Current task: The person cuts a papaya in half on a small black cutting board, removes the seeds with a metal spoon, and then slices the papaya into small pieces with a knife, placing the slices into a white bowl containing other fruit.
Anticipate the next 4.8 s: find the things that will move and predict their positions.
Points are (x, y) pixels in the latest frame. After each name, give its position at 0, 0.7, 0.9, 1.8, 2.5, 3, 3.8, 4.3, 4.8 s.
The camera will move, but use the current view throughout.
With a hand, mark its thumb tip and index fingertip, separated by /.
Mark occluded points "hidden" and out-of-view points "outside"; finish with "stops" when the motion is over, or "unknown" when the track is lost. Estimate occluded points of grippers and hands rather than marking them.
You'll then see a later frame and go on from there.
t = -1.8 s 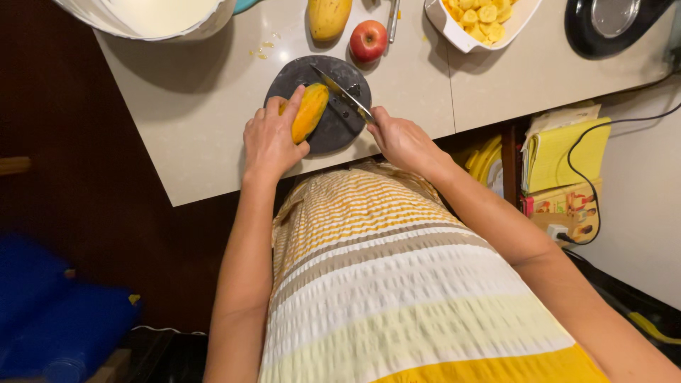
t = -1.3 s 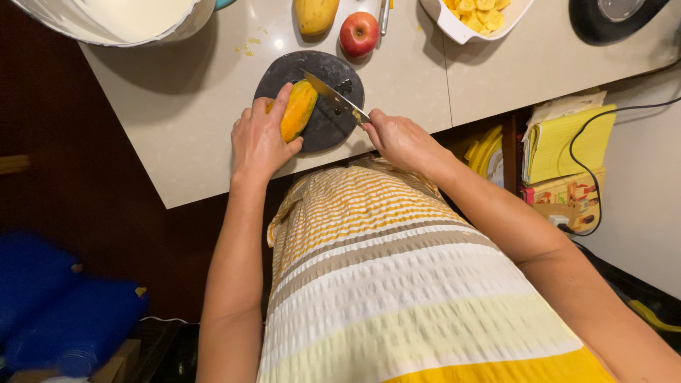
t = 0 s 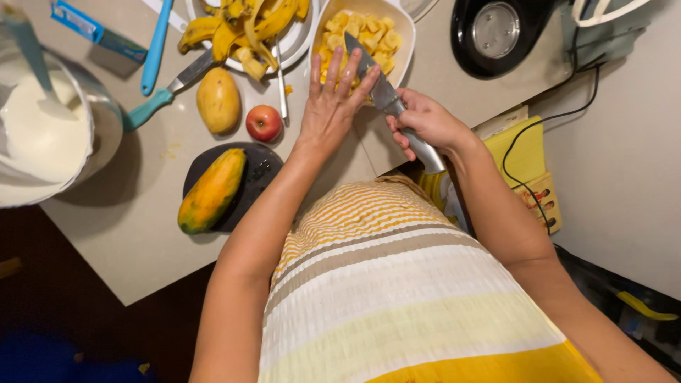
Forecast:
large steel kitchen knife: (389, 100) (428, 79) (401, 88) (286, 169) (259, 195) (282, 168) (251, 196) (249, 203) (244, 196)
green and yellow papaya: (212, 190) (212, 190) (212, 190) (219, 188) (215, 195) (220, 190) (216, 188) (209, 198) (161, 226)
left hand: (348, 95)/(381, 65) (348, 85)/(347, 62) (334, 114)/(325, 95) (255, 186)/(215, 154) (239, 218)/(196, 188) (236, 220)/(196, 182) (238, 210)/(194, 178) (235, 213)/(192, 184) (199, 221)/(150, 201)
right hand: (399, 123)/(379, 101) (440, 109)/(425, 81) (405, 113)/(397, 90) (303, 185)/(317, 177) (283, 213)/(290, 200) (298, 184)/(311, 177) (278, 215)/(292, 206) (274, 222)/(289, 217) (271, 215)/(285, 209)

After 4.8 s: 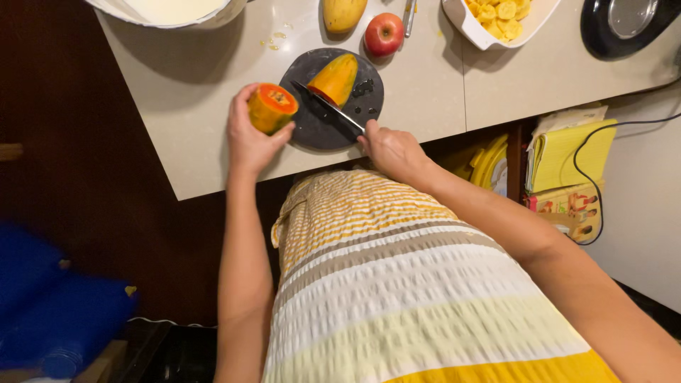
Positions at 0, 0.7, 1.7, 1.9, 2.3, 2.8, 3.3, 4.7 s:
large steel kitchen knife: (340, 114) (366, 92) outside outside outside outside (414, 19) (408, 19)
green and yellow papaya: (271, 109) (274, 88) outside outside outside outside (313, 48) (280, 58)
left hand: (290, 124)/(255, 85) (298, 116)/(261, 60) outside outside outside outside (306, 32)/(301, 17) (292, 26)/(267, 40)
right hand: (361, 141)/(377, 139) (383, 123)/(387, 116) (476, 39)/(489, 27) (497, 21)/(508, 10) outside (464, 17)/(446, 28) (436, 38)/(421, 53) (427, 44)/(418, 55)

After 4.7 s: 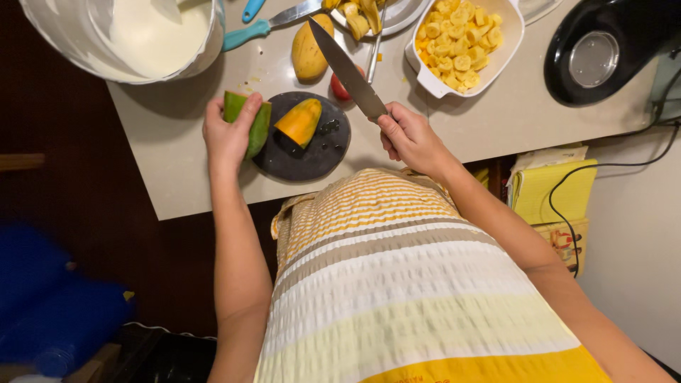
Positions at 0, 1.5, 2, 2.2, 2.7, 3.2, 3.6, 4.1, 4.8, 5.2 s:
large steel kitchen knife: (364, 94) (369, 81) (408, 9) outside outside outside outside outside outside outside
green and yellow papaya: (247, 122) (318, 52) outside outside outside outside outside outside outside outside
left hand: (257, 96)/(238, 103) (333, 65)/(313, 13) outside outside outside outside outside outside outside outside
right hand: (382, 118)/(376, 124) (377, 118)/(389, 113) (407, 39)/(425, 45) (403, 22)/(421, 24) (411, 5)/outside outside outside outside outside outside

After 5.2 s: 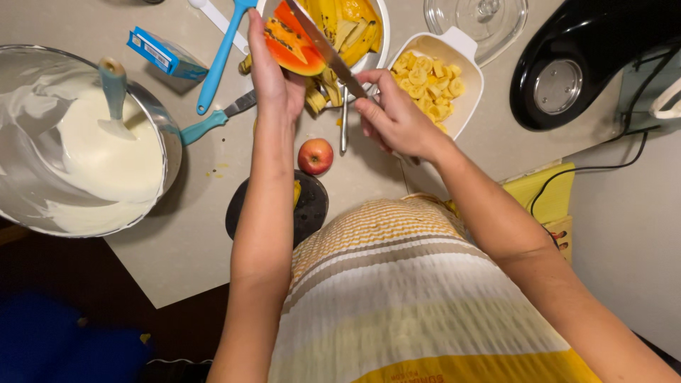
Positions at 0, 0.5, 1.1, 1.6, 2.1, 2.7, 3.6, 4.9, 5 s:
large steel kitchen knife: (343, 70) (319, 75) (323, 70) (322, 82) (366, 169) (396, 138) (319, 79) (283, 52) (283, 51)
green and yellow papaya: (277, 58) (277, 58) (277, 58) (277, 58) (277, 58) (277, 58) (295, 58) (296, 50) (295, 51)
orange papaya wedge: (292, 43) (304, 48) (305, 66) (301, 90) (327, 171) (368, 172) (333, 162) stops
orange papaya wedge: hidden hidden (326, 45) (333, 60) (353, 135) (352, 152) (352, 173) stops
left hand: (246, 18)/(284, 5) (263, 23)/(291, 9) (266, 30)/(294, 20) (274, 58)/(293, 45) (281, 145)/(328, 128) (378, 183)/(369, 149) (291, 24)/(273, 27) (262, 15)/(290, 16) (263, 14)/(292, 18)
right hand: (360, 102)/(359, 81) (339, 108)/(347, 54) (331, 89)/(318, 50) (314, 112)/(314, 100) (382, 218)/(360, 155) (395, 179)/(403, 120) (334, 71)/(325, 114) (312, 87)/(319, 44) (311, 83)/(319, 37)

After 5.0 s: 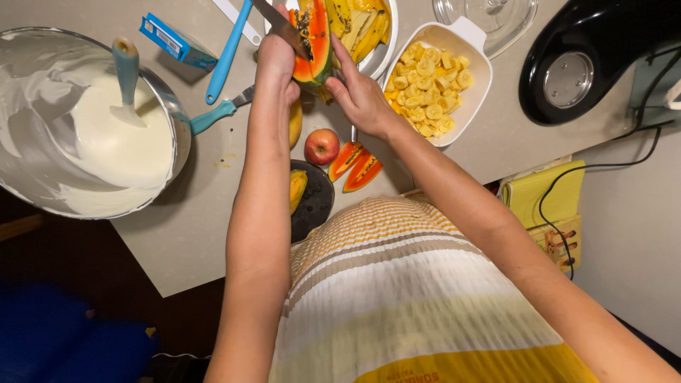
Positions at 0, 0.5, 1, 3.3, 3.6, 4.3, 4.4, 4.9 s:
large steel kitchen knife: (298, 45) (327, 76) (332, 62) (347, 213) (357, 202) stops
green and yellow papaya: (310, 45) (304, 60) (286, 56) (285, 131) (279, 96) (287, 62) (289, 56) (303, 48)
seeded papaya wedge: hidden (323, 36) (329, 10) stops
metal spoon: (353, 132) (353, 132) (353, 132) (353, 132) (364, 71) (404, 37) (386, 43) (352, 70)
left hand: (279, 6)/(308, 10) (286, 18)/(305, 36) (270, 19)/(293, 24) (259, 102)/(278, 104) (255, 87)/(279, 71) (266, 45)/(270, 17) (267, 40)/(273, 11) (288, 22)/(294, 1)
right hand: (328, 80)/(337, 32) (325, 64)/(324, 30) (334, 47)/(330, 77) (358, 224)/(356, 213) (350, 97)/(353, 76) (463, 28)/(459, 20) (443, 53)/(435, 45) (394, 75)/(380, 69)

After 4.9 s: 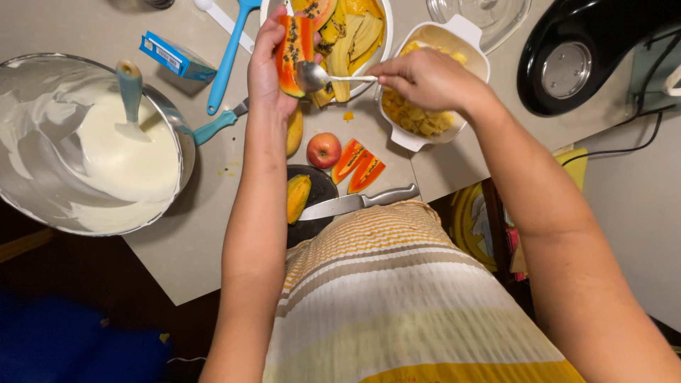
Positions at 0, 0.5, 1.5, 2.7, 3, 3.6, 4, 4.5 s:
green and yellow papaya: (295, 55) (301, 65) (288, 42) (285, 32) stops
metal spoon: (338, 78) (332, 54) (327, 19) (329, 24) (326, 49) (330, 45) (328, 40) (346, 42)
left hand: (277, 31)/(283, 10) (288, 47)/(294, 24) (266, 14)/outside (261, 2)/outside (263, 2)/outside (262, 4)/outside (250, 5)/outside (240, 18)/outside
right hand: (384, 78)/(370, 72) (376, 39)/(358, 34) (374, 47)/(349, 25) (382, 58)/(351, 36) (375, 72)/(345, 48) (376, 71)/(353, 47) (378, 65)/(358, 44) (391, 59)/(376, 46)

